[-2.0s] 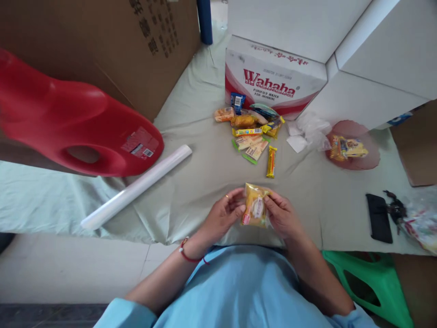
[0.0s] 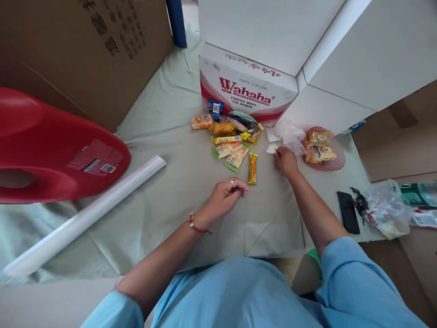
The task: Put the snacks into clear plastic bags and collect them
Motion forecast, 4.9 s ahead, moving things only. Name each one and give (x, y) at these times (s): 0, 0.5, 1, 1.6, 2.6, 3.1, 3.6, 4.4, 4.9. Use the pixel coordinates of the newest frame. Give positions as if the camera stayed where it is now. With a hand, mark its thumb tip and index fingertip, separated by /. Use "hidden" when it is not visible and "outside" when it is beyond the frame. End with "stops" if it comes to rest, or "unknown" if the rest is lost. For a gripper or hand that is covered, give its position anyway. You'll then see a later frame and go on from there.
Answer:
clear plastic sheet: (273, 149) (256, 193) (259, 199) (258, 195) (256, 197) (253, 189) (255, 184) (262, 186) (256, 193)
left hand: (243, 190)/(246, 193) (256, 194)/(252, 195) (251, 193)/(253, 189) (256, 198)/(248, 198) (241, 183)/(236, 177) (250, 202)/(244, 202) (250, 202)/(246, 201) (234, 178)/(230, 176) (240, 196)/(238, 189)
right hand: (275, 155)/(275, 155) (262, 195)/(261, 194) (266, 199)/(265, 197) (263, 200)/(265, 194) (268, 199)/(269, 208) (266, 197)/(265, 205) (267, 203)/(273, 195) (291, 215)/(296, 215) (257, 179)/(253, 177)

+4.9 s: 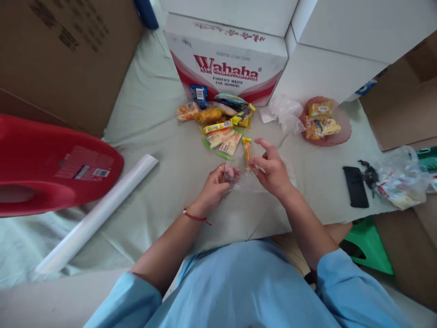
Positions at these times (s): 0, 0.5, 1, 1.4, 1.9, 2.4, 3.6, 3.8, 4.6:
clear plastic sheet: (251, 179) (255, 191) (270, 198) (243, 198) (223, 207) (223, 209) (231, 203) (225, 208) (225, 208)
left hand: (235, 184)/(232, 177) (229, 172)/(223, 180) (231, 202)/(251, 196) (209, 215)/(218, 195) (191, 221)/(191, 226) (196, 204)/(208, 194) (209, 192)/(215, 177) (213, 194)/(216, 178) (212, 192)/(214, 175)
right hand: (251, 164)/(247, 163) (263, 213)/(256, 212) (304, 196)/(306, 190) (273, 180)/(270, 181) (219, 215)/(220, 215) (227, 215)/(214, 210) (266, 167)/(263, 164) (247, 155)/(251, 144) (215, 112)/(211, 108)

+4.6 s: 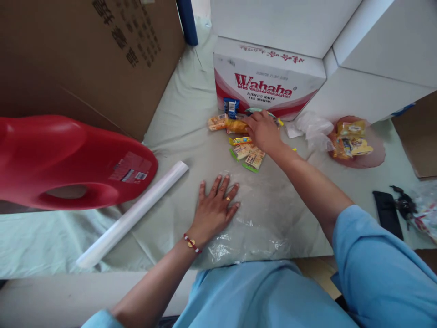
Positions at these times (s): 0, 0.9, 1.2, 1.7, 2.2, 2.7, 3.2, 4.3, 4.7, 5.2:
clear plastic sheet: (251, 219) (251, 219) (251, 219) (251, 219) (249, 223) (247, 206) (244, 205) (241, 214) (252, 213) (261, 215)
yellow cake packet with barcode: (238, 126) (258, 200) (250, 208) (249, 212) (252, 214) (252, 214) (257, 214) (249, 214) (252, 213) (255, 209)
left hand: (236, 204)/(239, 186) (234, 200)/(236, 184) (231, 201)/(232, 185) (221, 205)/(222, 188) (213, 258)/(222, 248) (209, 197)/(205, 191) (251, 222)/(257, 214) (215, 198)/(211, 191) (239, 218)/(236, 221) (256, 229)/(266, 210)
right hand: (247, 127)/(243, 122) (263, 209)/(259, 196) (256, 217)/(251, 203) (253, 223)/(250, 205) (283, 259)/(276, 255) (285, 199)/(281, 200) (257, 185)/(260, 172) (258, 229)/(248, 230) (258, 232)/(253, 232) (281, 221)/(272, 218)

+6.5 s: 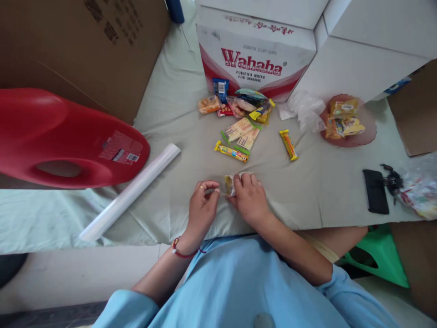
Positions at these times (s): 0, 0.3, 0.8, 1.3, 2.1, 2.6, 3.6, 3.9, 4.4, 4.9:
clear plastic sheet: (232, 185) (248, 183) (309, 160) (342, 113) (346, 124) stops
yellow cake packet with barcode: (234, 185) (249, 183) (308, 161) (342, 113) (346, 124) stops
clear plastic sheet: (311, 120) (311, 120) (311, 120) (311, 120) (307, 109) (311, 132) (265, 175) (259, 179) (267, 166) (265, 164)
left hand: (217, 189)/(218, 186) (240, 190)/(234, 176) (259, 188)/(257, 184) (239, 197)/(242, 196) (237, 179)/(229, 179) (247, 172)/(246, 171) (252, 162)/(245, 169) (263, 173)/(259, 173) (253, 162)/(251, 166) (256, 165)/(253, 167)
right hand: (229, 194)/(233, 179) (259, 183)/(250, 177) (319, 160)/(317, 154) (353, 111)/(347, 121) (307, 109)/(308, 104) (316, 137)/(320, 138) (277, 182)/(278, 185) (266, 188)/(265, 191) (288, 180)/(290, 180) (263, 183)/(261, 184)

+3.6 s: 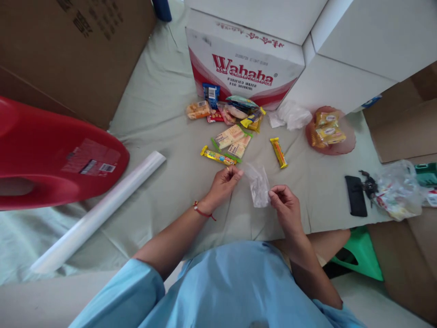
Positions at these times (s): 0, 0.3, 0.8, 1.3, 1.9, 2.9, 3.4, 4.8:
clear plastic sheet: (257, 185) (251, 189) (259, 175) (258, 174) (276, 178) (264, 177) (265, 188) (251, 202)
left hand: (245, 173)/(237, 179) (256, 184)/(251, 182) (245, 173)/(242, 175) (248, 175)/(245, 177) (241, 174)/(237, 173) (241, 167)/(238, 169) (252, 188)/(242, 195) (206, 208)/(213, 194)
right hand: (269, 192)/(270, 194) (258, 198)/(257, 201) (279, 189)/(281, 189) (255, 193)/(253, 194) (306, 195)/(310, 197) (263, 207)/(252, 208) (268, 227)/(257, 231) (275, 199)/(272, 201)

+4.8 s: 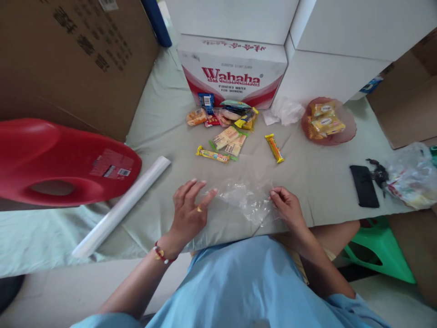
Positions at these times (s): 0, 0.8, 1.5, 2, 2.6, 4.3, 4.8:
clear plastic sheet: (247, 195) (254, 188) (241, 191) (234, 195) (228, 190) (235, 201) (235, 201)
green-edged snack packets: (229, 140) (229, 140) (229, 140) (229, 140) (229, 140) (225, 145) (231, 150)
left hand: (205, 203)/(211, 189) (221, 208)/(221, 199) (218, 195)/(212, 196) (195, 198)/(205, 194) (236, 217)/(247, 216) (219, 204)/(213, 180) (220, 204)/(214, 181)
right hand: (271, 191)/(270, 194) (301, 181)/(299, 177) (237, 245)/(229, 250) (222, 231)/(210, 231) (218, 238)/(205, 239) (230, 138)/(216, 135) (240, 142)/(225, 143)

